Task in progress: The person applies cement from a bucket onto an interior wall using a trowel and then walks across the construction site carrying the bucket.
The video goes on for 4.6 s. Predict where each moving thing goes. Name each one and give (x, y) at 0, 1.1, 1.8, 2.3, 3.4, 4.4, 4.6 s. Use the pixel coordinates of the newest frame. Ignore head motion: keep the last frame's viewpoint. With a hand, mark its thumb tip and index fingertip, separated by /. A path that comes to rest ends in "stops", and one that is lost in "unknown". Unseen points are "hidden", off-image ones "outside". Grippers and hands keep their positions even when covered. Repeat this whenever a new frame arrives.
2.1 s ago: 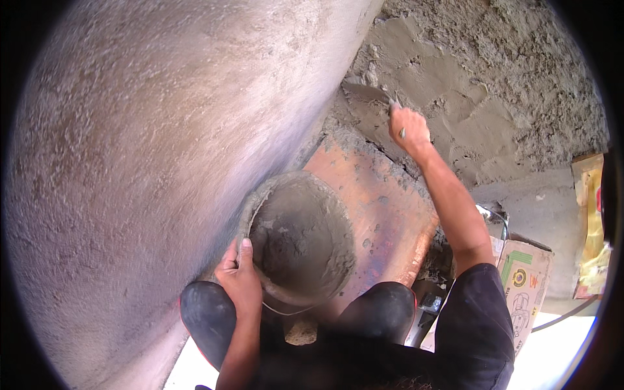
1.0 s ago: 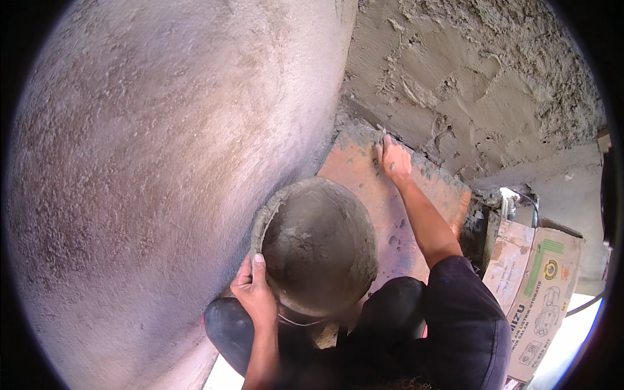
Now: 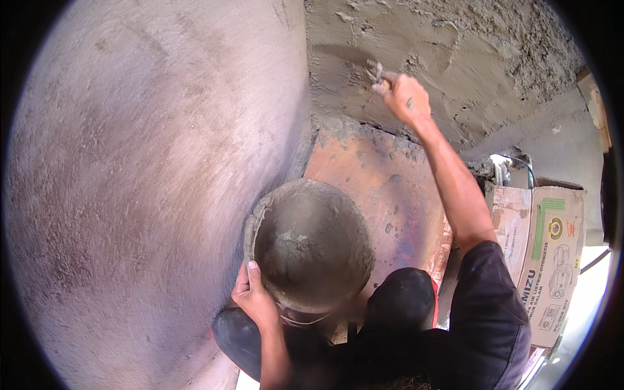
cement-coated white bucket: (309, 248) (307, 249) (347, 217) (350, 214) (345, 205) (325, 240) (332, 237)
pointed trowel with wooden handle: (357, 61) (396, 27) (388, 200) (333, 223) (336, 229) (425, 108) (423, 156)
left hand: (252, 264)/(255, 255) (247, 263)/(252, 255) (325, 193)/(316, 181) (330, 175)/(325, 165) (315, 177)/(308, 167) (281, 247)/(274, 237) (289, 243)/(281, 233)
right hand: (378, 88)/(383, 81) (416, 60)/(422, 56) (402, 217)/(396, 201) (360, 235)/(354, 221) (363, 260)/(360, 252) (453, 138)/(457, 139) (435, 169)/(437, 163)

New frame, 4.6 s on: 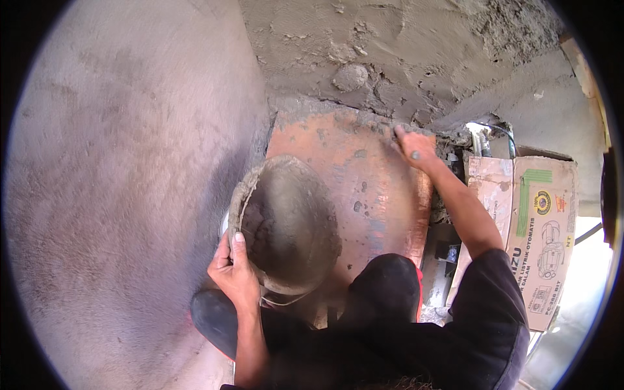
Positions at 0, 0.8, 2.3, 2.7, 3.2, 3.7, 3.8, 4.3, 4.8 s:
cement-coated white bucket: (284, 224) (281, 225) (283, 228) (299, 230) (304, 198) (296, 193) (301, 185) (301, 177) (305, 179)
pointed trowel with wooden handle: (386, 127) (431, 47) (398, 13) (390, 159) (326, 157) (277, 166) (280, 177) (298, 195) (303, 146)
left hand: (238, 236)/(233, 226) (234, 237)/(229, 228) (231, 234)/(231, 226) (256, 201)/(250, 189) (302, 154)/(296, 144) (297, 139)/(291, 132) (295, 135)/(289, 127) (286, 129)/(281, 122) (291, 131)/(284, 124)
right hand: (400, 139)/(402, 133) (445, 86)/(448, 92) (427, 41)/(433, 43) (429, 195)/(427, 177) (348, 197)/(340, 177) (318, 197)/(307, 172) (314, 206)/(304, 183) (329, 208)/(318, 189) (329, 192)/(328, 173)

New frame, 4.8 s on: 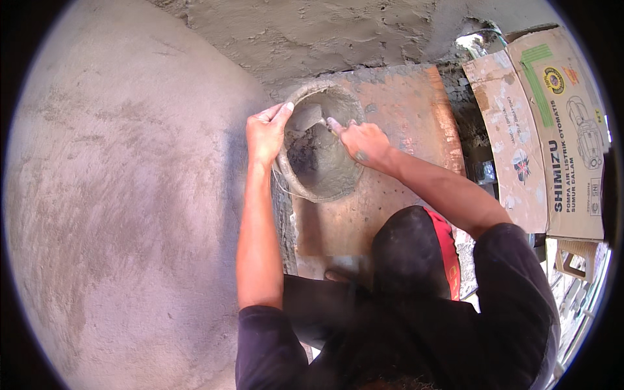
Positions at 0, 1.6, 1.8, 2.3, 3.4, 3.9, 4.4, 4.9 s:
cement-coated white bucket: (320, 143) (326, 149) (323, 149) (319, 150) (317, 147) (317, 149) (312, 155) (311, 155)
pointed trowel with wooden handle: (313, 118) (344, 159) (332, 183) (359, 173) hidden outside outside (407, 18)
left hand: (289, 107)/(284, 105) (323, 140)/(313, 131) (319, 143)/(312, 134) (294, 134)/(284, 132) (272, 128)/(268, 128) (267, 135)/(265, 132) (263, 143)/(262, 141) (263, 145)/(263, 141)
right hand: (352, 150)/(346, 134) (355, 178)/(354, 172) (348, 204)/(349, 198) (393, 182)/(389, 171) unknown

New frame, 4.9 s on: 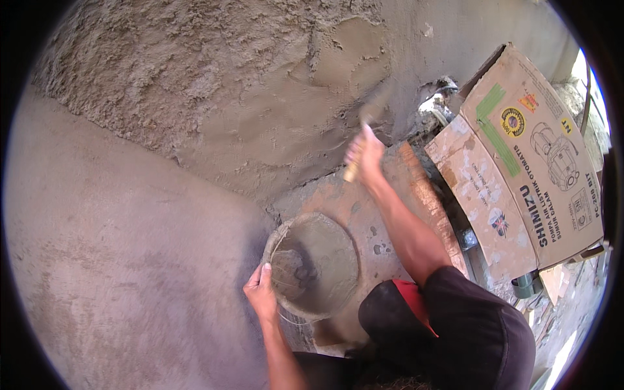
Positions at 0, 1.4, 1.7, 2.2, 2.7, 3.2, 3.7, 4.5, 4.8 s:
pointed trowel with wooden handle: (371, 110) (389, 121) (374, 231) (320, 261) (341, 239) (350, 249) (330, 241) (331, 288) (335, 276)
left hand: (267, 266)/(267, 261) (268, 267)/(265, 263) (272, 264)/(268, 260) (282, 244)/(279, 238) (296, 246)/(290, 240) (294, 249)/(287, 243) (292, 249)/(287, 243) (309, 246)/(301, 241) (278, 251)/(274, 248)
right hand: (366, 123)/(362, 139) (387, 143)/(389, 154) (398, 252)/(396, 251) (359, 267)/(340, 256) (375, 265)/(370, 252) (385, 258)/(372, 250) (358, 259)/(352, 255) (347, 303)/(346, 298) (374, 284)/(370, 278)

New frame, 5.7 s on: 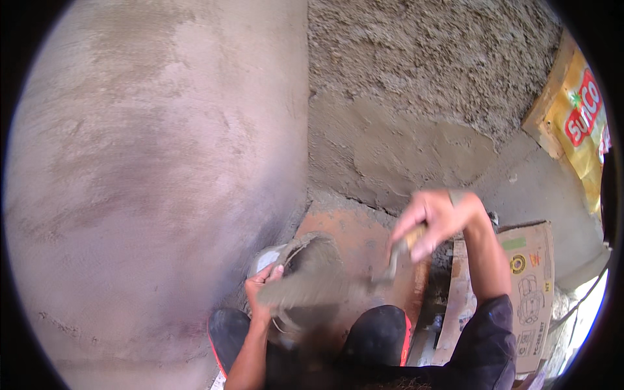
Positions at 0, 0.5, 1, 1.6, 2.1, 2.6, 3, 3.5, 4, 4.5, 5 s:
cement-coated white bucket: (300, 273) (300, 275) (298, 270) (302, 271) (301, 271) (321, 260) (326, 262) (323, 259) (318, 255) (312, 251) (305, 262)
pointed trowel with wooden handle: (341, 287) (382, 126) (323, 120) (343, 118) (408, 160) (365, 245) (345, 260) (346, 275) (336, 283) (364, 283) (456, 215)
left hand: (280, 267)/(277, 261) (291, 260)/(288, 255) (290, 267)/(287, 262) (290, 262)/(285, 255) (290, 261)/(281, 256) (320, 248)/(312, 241) (320, 255)/(312, 246) (315, 249)/(309, 240) (326, 253)/(320, 244) (301, 237)/(294, 230) (294, 281)/(278, 278)
right hand: (411, 247)/(394, 237) (390, 164)/(387, 169) (321, 142)/(325, 150) (342, 148)/(351, 152) (405, 191)/(407, 203) (377, 285)/(381, 280) (346, 281)/(345, 279) (361, 291)/(362, 287) (347, 300)/(342, 293) (401, 288)/(397, 277) (478, 223)/(472, 222)

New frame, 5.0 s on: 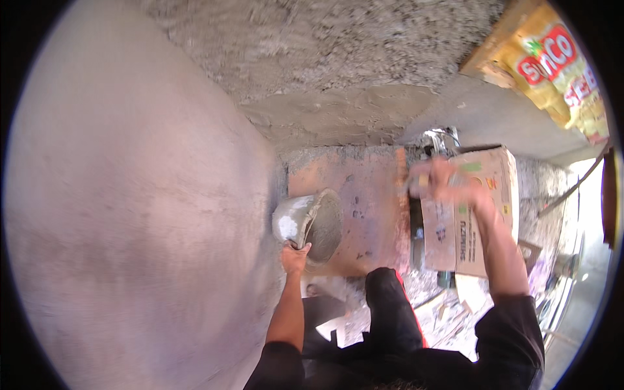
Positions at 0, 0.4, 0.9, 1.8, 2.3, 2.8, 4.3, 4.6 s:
cement-coated white bucket: (309, 224) (310, 278) (289, 238) (379, 307) (439, 324) (506, 323) (554, 288) (561, 264)
pointed trowel with wooden handle: (400, 185) (439, 368) (434, 376) outside outside hidden (536, 344) (548, 324)
left hand: (308, 242)/(296, 244) (280, 269)/(273, 268) (262, 263)/(259, 260) (346, 340)/(339, 326) (416, 342)/(414, 328) (502, 325)/(497, 323) (550, 304)/(549, 299) (558, 280)/(557, 274)
right hand: (418, 192)/(416, 185) (436, 368)/(438, 375) (428, 379)/(424, 381) outside outside outside (535, 348)/(532, 351) (547, 328)/(544, 331)

